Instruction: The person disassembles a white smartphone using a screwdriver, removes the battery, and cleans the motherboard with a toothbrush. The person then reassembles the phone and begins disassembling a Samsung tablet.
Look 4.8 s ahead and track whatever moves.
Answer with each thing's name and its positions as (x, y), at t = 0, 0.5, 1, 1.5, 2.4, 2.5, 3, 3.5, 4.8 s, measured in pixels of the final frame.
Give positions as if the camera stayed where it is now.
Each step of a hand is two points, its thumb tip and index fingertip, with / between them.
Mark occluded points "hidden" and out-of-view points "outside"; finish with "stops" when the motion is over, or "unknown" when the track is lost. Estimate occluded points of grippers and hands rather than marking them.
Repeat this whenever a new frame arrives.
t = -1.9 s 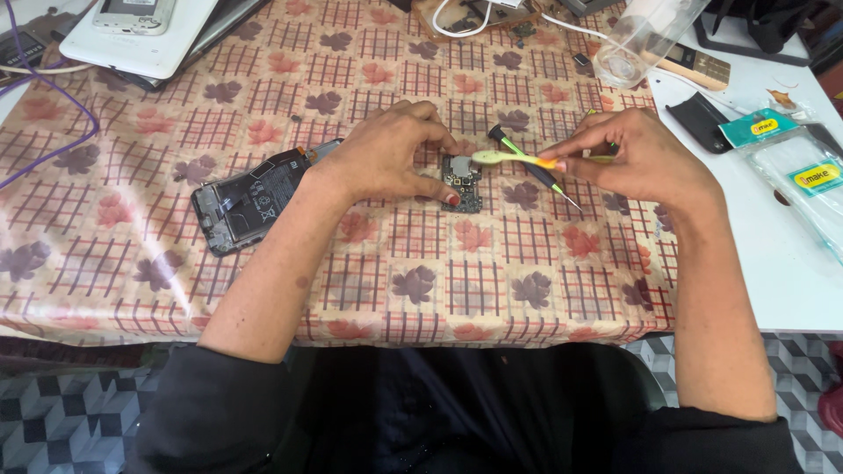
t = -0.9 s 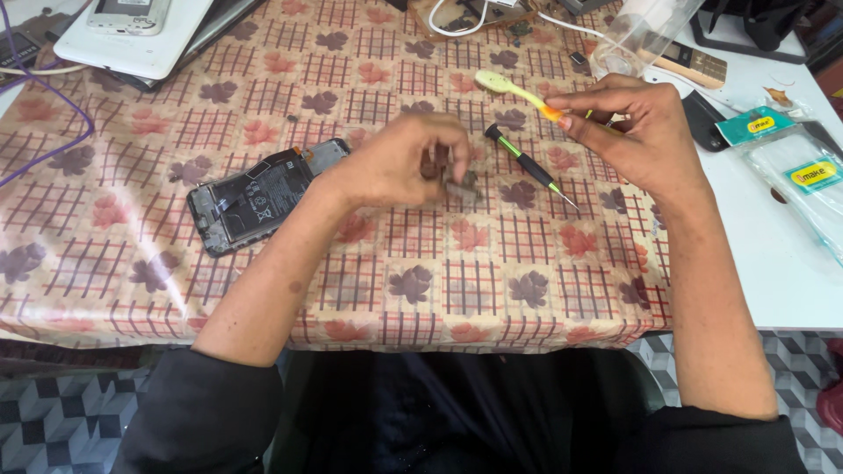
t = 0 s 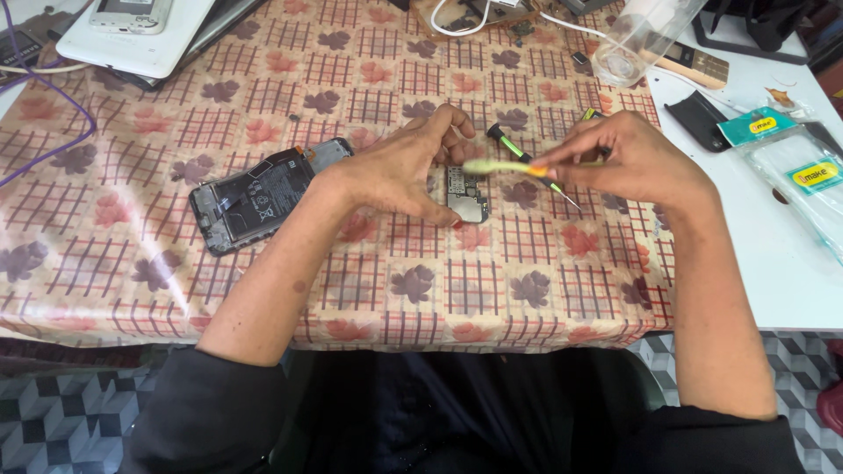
yellow and orange toothbrush: (536, 170) (549, 168) (552, 168) (545, 172) (537, 167) (537, 181) (533, 178) (544, 166) (519, 170)
left hand: (448, 230)/(465, 133) (448, 230)/(465, 136) (447, 230)/(466, 135) (446, 230)/(464, 139) (450, 229)/(467, 135) (450, 230)/(467, 135) (451, 229)/(468, 134) (448, 229)/(466, 120) (450, 231)/(469, 115)
right hand: (558, 180)/(539, 164) (569, 178)/(553, 159) (573, 178)/(557, 160) (569, 181)/(549, 162) (561, 178)/(538, 164) (559, 190)/(536, 177) (554, 190)/(536, 173) (566, 179)/(544, 160) (537, 184)/(519, 167)

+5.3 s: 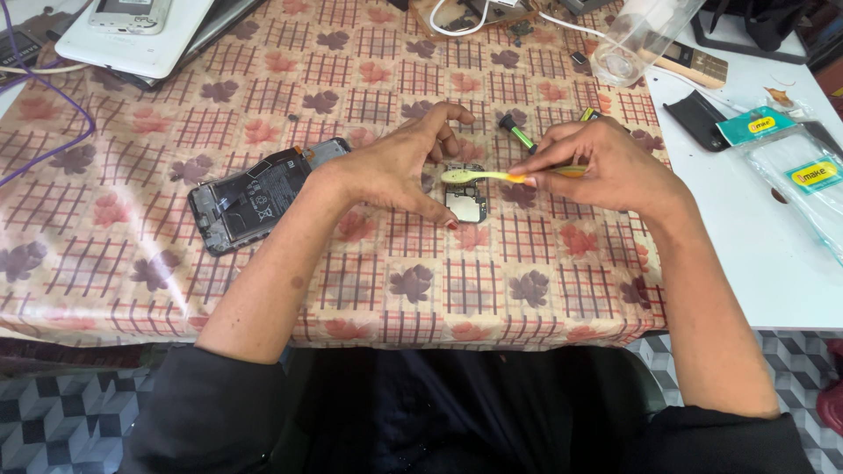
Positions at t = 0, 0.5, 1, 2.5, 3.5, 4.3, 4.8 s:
left hand: (448, 230)/(467, 117) (448, 228)/(467, 119) (446, 229)/(468, 118) (451, 224)/(472, 157) (450, 183)/(469, 171) stops

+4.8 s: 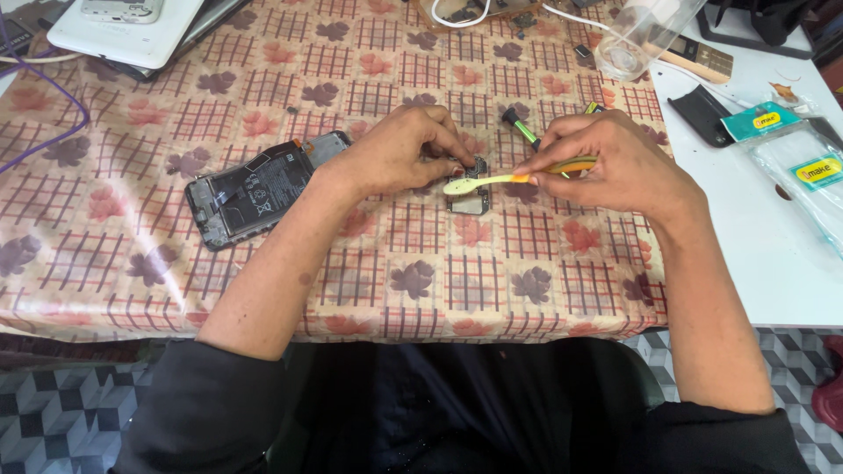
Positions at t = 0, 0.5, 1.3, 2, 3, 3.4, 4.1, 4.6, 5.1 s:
yellow and orange toothbrush: (519, 178) (540, 189) (548, 185) (537, 173) (536, 165) (558, 115) (580, 132) stops
small phone motherboard: (469, 186) (467, 183) (465, 186) (466, 187) (466, 186) (465, 185) (452, 188) (453, 188) (529, 127)
opened smartphone with black battery: (263, 191) (263, 191) (263, 191) (263, 191) (263, 191) (263, 191) (284, 190) (327, 222) (469, 246)
left hand: (450, 174)/(469, 164) (454, 175)/(471, 160) (455, 175)/(470, 163) (451, 206)/(470, 163) (451, 210)/(471, 144) (447, 209)/(473, 116) (368, 173)/(358, 113) (387, 167)/(363, 141) (448, 136)/(438, 148)
right hand: (544, 187)/(523, 172) (562, 199)/(540, 181) (571, 195)/(549, 176) (554, 185)/(536, 166) (555, 177)/(540, 163) (571, 126)/(564, 101) (489, 199)/(473, 144) (457, 217)/(442, 155) (539, 112)/(521, 90)

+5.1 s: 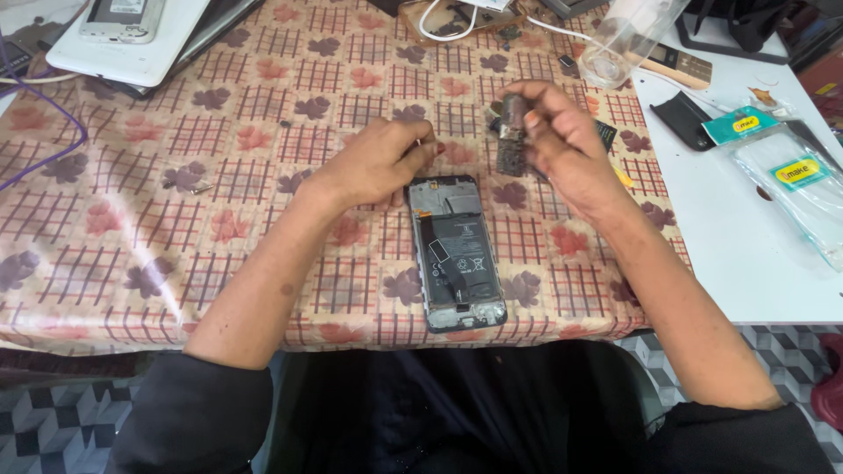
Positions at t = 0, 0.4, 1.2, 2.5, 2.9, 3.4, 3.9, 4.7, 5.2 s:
yellow and orange toothbrush: (560, 140) (560, 140) (560, 140) (560, 140) (560, 140) (560, 140) (560, 140) (547, 136) (542, 153)
small phone motherboard: (511, 136) (482, 165) (463, 194) (454, 204) (450, 203) (453, 205) (464, 208) stops
left hand: (433, 146)/(425, 157) (443, 146)/(444, 169) (445, 185)/(446, 173) (439, 205)/(448, 185) (432, 224)/(449, 191) (430, 208)/(446, 192) (436, 221)/(444, 199) (443, 236)/(465, 186) (448, 217)/(454, 186)
right hand: (520, 121)/(502, 100) (485, 156)/(481, 115) (470, 180)/(466, 163) (474, 224)/(452, 223) (474, 221)/(456, 218) (484, 219)/(456, 221) (494, 203)/(477, 203) (547, 157)/(564, 129) (573, 165)/(554, 156)

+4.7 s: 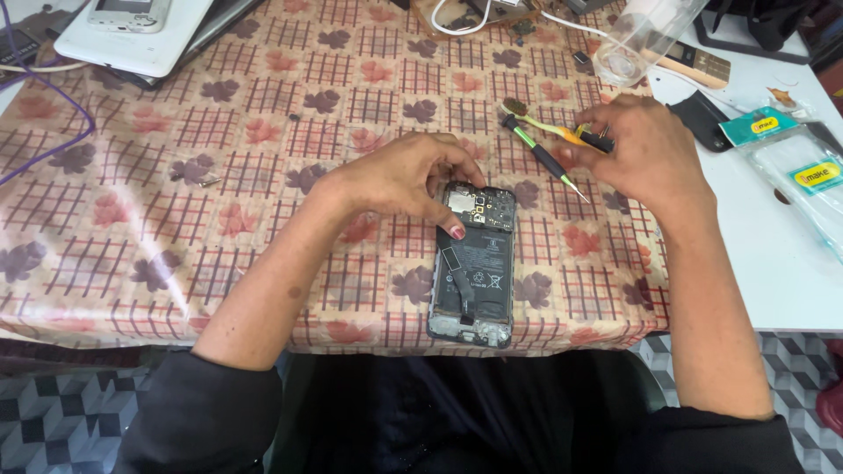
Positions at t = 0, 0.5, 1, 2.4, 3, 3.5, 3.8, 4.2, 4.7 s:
yellow and orange toothbrush: (570, 136) (568, 153) (526, 248) (567, 235) (496, 196) (483, 244) (479, 245) (495, 243) (515, 250)
small phone motherboard: (479, 208) (482, 209) (466, 189) (471, 186) (467, 187) (464, 189) (461, 189) (466, 189) (469, 189)
opened smartphone with black battery: (474, 266) (475, 267) (455, 245) (485, 242) (454, 244) stops
left hand: (457, 236)/(480, 185) (462, 217)/(468, 185) (450, 199)/(453, 163) (456, 204)/(453, 173) (451, 198)/(464, 164) (434, 252)/(472, 173) (439, 245)/(473, 176) stops
right hand: (564, 157)/(583, 129) (592, 166)/(572, 156) (543, 236)/(524, 225) (583, 229)/(565, 212) (510, 192)/(510, 175) (495, 237)/(488, 218) (491, 238)/(484, 222) (508, 231)/(502, 216) (524, 237)/(516, 225)

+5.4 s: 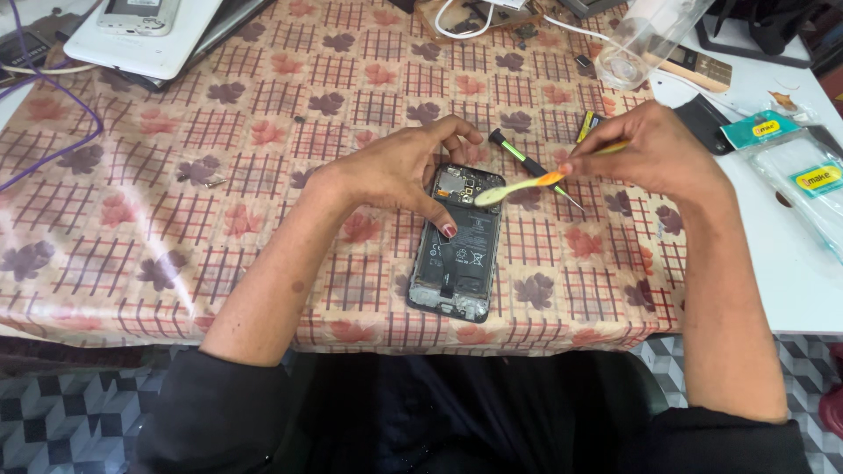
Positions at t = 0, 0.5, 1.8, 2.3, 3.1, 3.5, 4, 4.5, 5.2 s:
yellow and orange toothbrush: (549, 178) (564, 166) (524, 173) (504, 174) (615, 44) (590, 66) (574, 86) (569, 87) (597, 85)
small phone motherboard: (468, 187) (467, 186) (468, 189) (470, 189) (472, 186) (470, 189) (458, 229) (174, 194) (66, 112)
opened smartphone with black battery: (457, 244) (455, 242) (456, 243) (457, 243) (456, 242) (458, 244) (428, 282) (152, 250) (53, 149)
left hand: (445, 241)/(479, 139) (447, 237)/(479, 144) (432, 189)/(459, 164) (412, 168)/(460, 159) (500, 217)/(503, 158) (502, 337)/(507, 251) (432, 361)/(451, 331) (149, 323)/(180, 289) (98, 192)/(87, 166)
right hand: (571, 169)/(573, 159) (589, 162)/(590, 153) (549, 159)/(549, 153) (530, 161)/(532, 157) (647, 62)/(648, 49) (629, 82)/(632, 64) (610, 95)/(608, 73) (591, 120)/(585, 94) (631, 121)/(624, 89)

